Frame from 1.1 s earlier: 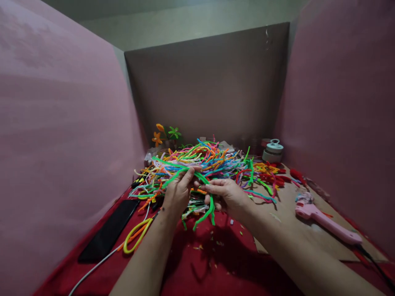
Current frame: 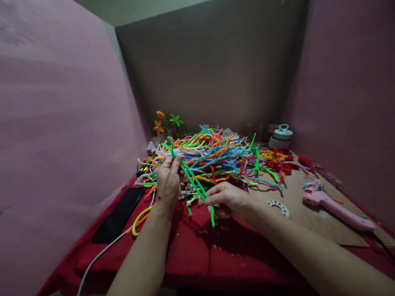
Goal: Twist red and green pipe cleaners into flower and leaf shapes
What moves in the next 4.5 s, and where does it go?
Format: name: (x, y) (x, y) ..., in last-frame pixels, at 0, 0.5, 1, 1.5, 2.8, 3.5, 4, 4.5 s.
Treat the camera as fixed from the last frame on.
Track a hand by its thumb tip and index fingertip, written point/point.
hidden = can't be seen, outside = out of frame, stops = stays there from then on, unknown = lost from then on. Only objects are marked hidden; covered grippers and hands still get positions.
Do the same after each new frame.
pair of green pipe cleaners: (188, 173) (185, 179) (185, 187) (187, 190) (184, 204) (182, 198) (182, 195) (175, 196)
left hand: (182, 156)/(183, 158) (175, 156)/(176, 158) (168, 156)/(166, 158) (164, 157)/(164, 158) (162, 163)/(157, 166) (154, 155)/(155, 159) (150, 155)/(154, 156) (149, 154)/(152, 155)
right hand: (204, 205)/(207, 206) (204, 211)/(203, 212) (203, 216)/(203, 219) (205, 215)/(197, 214) (198, 231)/(198, 240) (202, 224)/(201, 233) (208, 221)/(202, 231) (208, 222)/(206, 232)

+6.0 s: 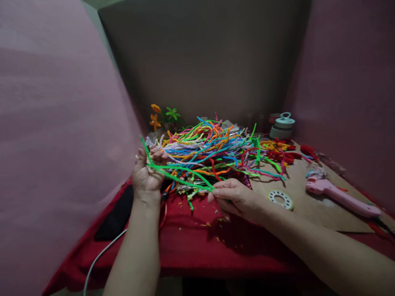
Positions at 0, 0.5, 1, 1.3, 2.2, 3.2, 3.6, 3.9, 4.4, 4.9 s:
pair of green pipe cleaners: (180, 175) (201, 167) (205, 169) (203, 172) (213, 185) (222, 192) (230, 175) (231, 154) (213, 161) (218, 165)
left hand: (141, 149)/(149, 148) (195, 172)/(196, 156) (207, 168)/(207, 165) (205, 167)/(202, 167) (217, 188)/(216, 190) (225, 198)/(224, 193) (220, 182)/(220, 182) (202, 162)/(202, 164) (209, 164)/(209, 166) (216, 169)/(216, 170)
right hand: (213, 195)/(210, 203) (215, 185)/(210, 193) (214, 187)/(209, 194) (212, 188)/(207, 197) (216, 180)/(209, 172) (214, 190)/(211, 193) (233, 156)/(234, 157) (250, 142)/(254, 141) (221, 168)/(222, 174) (221, 167)/(221, 167)

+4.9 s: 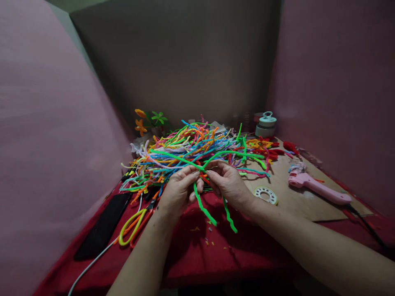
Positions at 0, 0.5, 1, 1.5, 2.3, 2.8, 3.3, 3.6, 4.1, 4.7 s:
pair of green pipe cleaners: (202, 169) (203, 172) (204, 172) (202, 177) (194, 177) (181, 189) (176, 183) (186, 182) (187, 173) (183, 189)
left hand: (201, 172)/(201, 173) (203, 175)/(202, 177) (207, 173)/(204, 185) (201, 175)/(201, 182) (196, 186)/(196, 193) (186, 194)/(184, 203) (174, 178)/(181, 182) (187, 189)/(194, 166) (191, 175)/(193, 177) (160, 160)/(165, 168)
right hand: (205, 170)/(206, 170) (205, 172)/(204, 171) (204, 173)/(209, 174) (204, 179)/(206, 180) (201, 187)/(199, 192) (191, 192)/(181, 193) (176, 184)/(190, 188) (186, 180)/(200, 180) (191, 184)/(198, 185) (188, 195)/(196, 196)

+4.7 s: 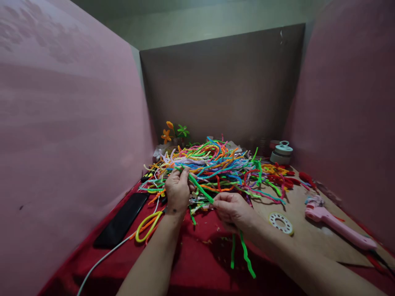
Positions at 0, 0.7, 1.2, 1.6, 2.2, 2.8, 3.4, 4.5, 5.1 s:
pair of green pipe cleaners: (207, 197) (216, 187) (210, 191) (204, 193) (211, 192) (213, 183) (218, 182) (227, 189) (219, 190)
left hand: (190, 167)/(192, 174) (219, 188)/(218, 188) (206, 172)/(205, 176) (203, 173)/(202, 176) (214, 182)/(213, 184) (215, 183)/(212, 183) (220, 184)/(220, 183) (184, 169)/(184, 168) (217, 188)/(218, 188)
right hand: (212, 202)/(217, 205) (218, 196)/(218, 198) (216, 201)/(214, 208) (208, 209)/(208, 220) (214, 200)/(211, 205) (213, 190)/(215, 196) (218, 188)/(223, 195) (226, 190)/(228, 191) (222, 197)/(220, 198)

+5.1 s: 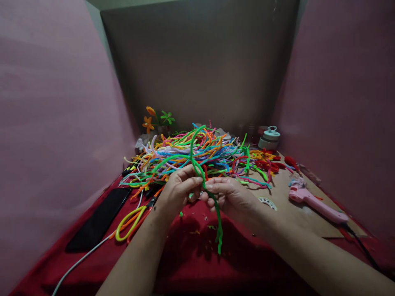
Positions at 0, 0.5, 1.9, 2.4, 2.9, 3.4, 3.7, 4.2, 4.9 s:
pair of green pipe cleaners: (204, 182) (206, 179) (212, 188) (211, 194) (209, 200) (207, 198) (210, 189) (203, 190) (192, 189)
left hand: (202, 180)/(203, 179) (204, 180)/(204, 182) (205, 193)/(218, 185) (213, 198)/(201, 204) (196, 208)/(191, 213) (206, 202)/(202, 213) (212, 191)/(206, 199) (200, 185)/(198, 192) (188, 180)/(174, 191)
right hand: (207, 189)/(205, 190) (208, 182)/(211, 184) (217, 184)/(218, 189) (220, 204)/(216, 207) (218, 204)/(213, 210) (213, 205)/(212, 214) (216, 199)/(210, 206) (217, 199)/(218, 211) (216, 212)/(227, 230)

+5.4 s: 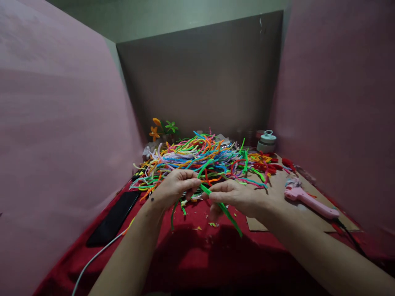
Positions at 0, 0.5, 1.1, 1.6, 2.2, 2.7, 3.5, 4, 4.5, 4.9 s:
pair of green pipe cleaners: (204, 187) (205, 179) (206, 188) (206, 193) (214, 196) (214, 197) (215, 203) stops
left hand: (202, 181)/(196, 189) (204, 179)/(204, 183) (205, 184)/(203, 190) (203, 182)/(203, 185) (205, 182)/(207, 187) (206, 180)/(207, 183) (212, 183)/(207, 194) (211, 185)/(208, 192) unknown
right hand: (210, 197)/(208, 206) (206, 187)/(205, 195) (210, 183)/(209, 189) (205, 190)/(207, 194) (208, 188)/(213, 193) (204, 193)/(206, 194) (209, 201)/(204, 201) (214, 212)/(210, 207) (215, 205)/(213, 203) (218, 218)/(213, 212)

